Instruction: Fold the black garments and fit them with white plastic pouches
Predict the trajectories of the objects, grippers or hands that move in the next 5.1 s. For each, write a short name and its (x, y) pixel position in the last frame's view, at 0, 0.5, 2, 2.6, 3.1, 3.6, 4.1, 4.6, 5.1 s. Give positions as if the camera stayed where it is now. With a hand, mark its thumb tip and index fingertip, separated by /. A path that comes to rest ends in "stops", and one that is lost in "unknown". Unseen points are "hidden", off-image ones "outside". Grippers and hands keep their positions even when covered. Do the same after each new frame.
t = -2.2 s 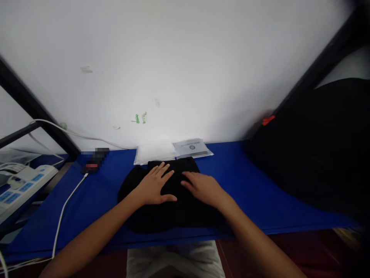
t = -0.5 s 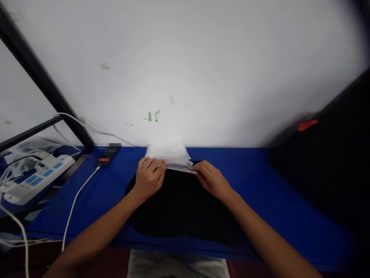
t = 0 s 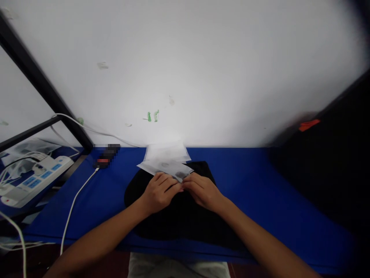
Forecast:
white plastic pouch: (166, 168) (178, 164) (168, 154) stops
black garment: hidden (186, 164) (181, 207) (181, 198) (169, 197) (175, 185) (178, 185) (181, 185) (182, 175)
left hand: (181, 188)/(183, 187) (155, 165)/(155, 165) (153, 162)/(168, 152) (185, 212)/(191, 174) (158, 203)/(167, 183) (139, 185)/(145, 180) (147, 177)/(150, 175) (160, 187)/(165, 178) (160, 162)/(159, 162)
right hand: (188, 187)/(180, 189) (211, 165)/(208, 166) (185, 219)/(175, 210) (182, 204)/(173, 200) (186, 201)/(171, 189) (215, 187)/(203, 188) (221, 187)/(208, 185) (211, 189)/(201, 173) (207, 159)/(205, 156)

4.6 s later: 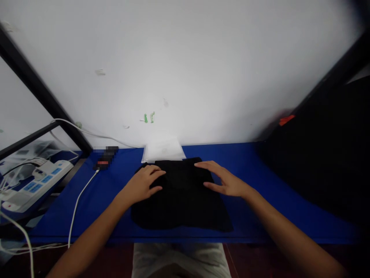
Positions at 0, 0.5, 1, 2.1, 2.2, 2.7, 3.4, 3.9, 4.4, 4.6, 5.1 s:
black garment: (178, 178) (179, 170) (177, 175) (173, 193) (174, 193) (175, 193) (175, 193) (175, 193) (175, 193) (175, 195) (179, 179)
left hand: (159, 183)/(163, 174) (158, 160)/(157, 160) (152, 176)/(153, 174) (165, 207)/(163, 179) (166, 210)/(164, 181) (166, 209)/(163, 181) (165, 209)/(163, 181) (166, 209)/(163, 182) (161, 242)/(165, 213) (152, 216)/(158, 213) (161, 167)/(163, 164)
right hand: (205, 181)/(195, 167) (201, 155)/(199, 153) (199, 176)/(196, 168) (186, 203)/(187, 183) (185, 207)/(187, 183) (187, 208)/(188, 183) unknown

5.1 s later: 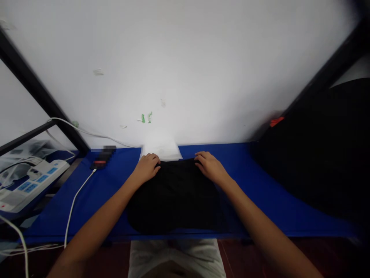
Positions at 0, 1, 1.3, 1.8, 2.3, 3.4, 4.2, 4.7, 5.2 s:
white plastic pouch: (162, 151) (162, 151) (162, 151) (162, 151) (162, 151) (162, 151) (162, 152) (175, 173) (179, 183)
black garment: (176, 178) (171, 181) (171, 182) (169, 182) (172, 181) (182, 184) (187, 192) (181, 193) hidden
left hand: (158, 166)/(160, 163) (142, 200)/(143, 203) (139, 198)/(136, 189) (135, 167)/(127, 161) (150, 181)/(150, 176) (171, 188)/(177, 185) (152, 158)/(159, 156) (166, 196)/(184, 180) (168, 204)/(184, 189)
right hand: (197, 161)/(194, 160) (197, 195)/(194, 192) (198, 194)/(195, 191) (197, 200)/(192, 192) (198, 198)/(194, 190) (192, 198)/(188, 176) (205, 205)/(180, 185) (187, 197)/(174, 184) unknown

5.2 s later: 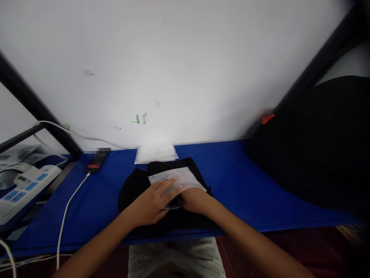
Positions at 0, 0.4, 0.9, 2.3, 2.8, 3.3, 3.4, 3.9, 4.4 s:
white plastic pouch: (176, 184) (182, 181) (172, 179) (192, 148) stops
black garment: (173, 220) (173, 220) (173, 220) (173, 220) (170, 189) (171, 180) (172, 180) (169, 182) (167, 182)
left hand: (165, 206)/(181, 190) (161, 193)/(168, 196) (149, 189)/(154, 189) (142, 227)/(145, 219) (141, 195)/(142, 194) (153, 170)/(154, 167) (152, 170)/(153, 168) (141, 187)/(142, 181) (134, 203)/(134, 208)

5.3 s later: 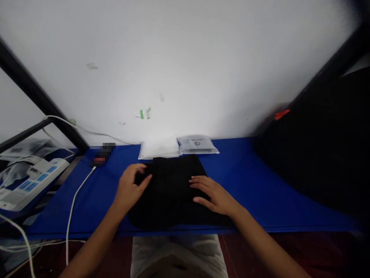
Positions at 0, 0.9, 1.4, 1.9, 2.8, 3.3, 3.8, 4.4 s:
white plastic pouch: (160, 148) (160, 148) (160, 148) (160, 148) (163, 149) (176, 172) (176, 174) (180, 174)
black garment: (169, 179) (168, 179) (185, 180) (181, 179) (191, 187) (184, 193) hidden hidden
left hand: (148, 175)/(143, 167) (140, 179)/(138, 172) (179, 194)/(184, 182) (179, 181)/(180, 172) (154, 157)/(161, 155) (167, 197)/(186, 180) (166, 196)/(175, 189) (165, 184)/(168, 189)
right hand: (194, 199)/(189, 189) (200, 190)/(196, 183) (200, 191)/(196, 184) (200, 194)/(185, 189) (209, 196)/(189, 179) (193, 203)/(177, 184) unknown

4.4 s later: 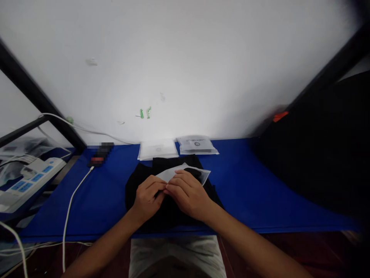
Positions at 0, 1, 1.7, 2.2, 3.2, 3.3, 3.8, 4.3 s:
white plastic pouch: (182, 176) (171, 188) (197, 140) (201, 141) stops
black garment: (172, 215) (172, 215) (172, 215) (172, 215) (174, 175) (176, 176) (171, 179) (171, 178)
left hand: (166, 186)/(169, 190) (156, 197)/(158, 199) (144, 230)/(149, 218) (136, 215)/(145, 214) (153, 165)/(155, 164) (154, 174)/(156, 173) (139, 171)/(140, 171) (137, 173)/(140, 174)
right hand: (167, 189)/(164, 190) (186, 193)/(176, 180) (207, 151)/(197, 142) (209, 218)/(196, 206) (196, 159)/(190, 158) (200, 165)/(193, 163) (202, 186)/(197, 181) (198, 189)/(193, 182)

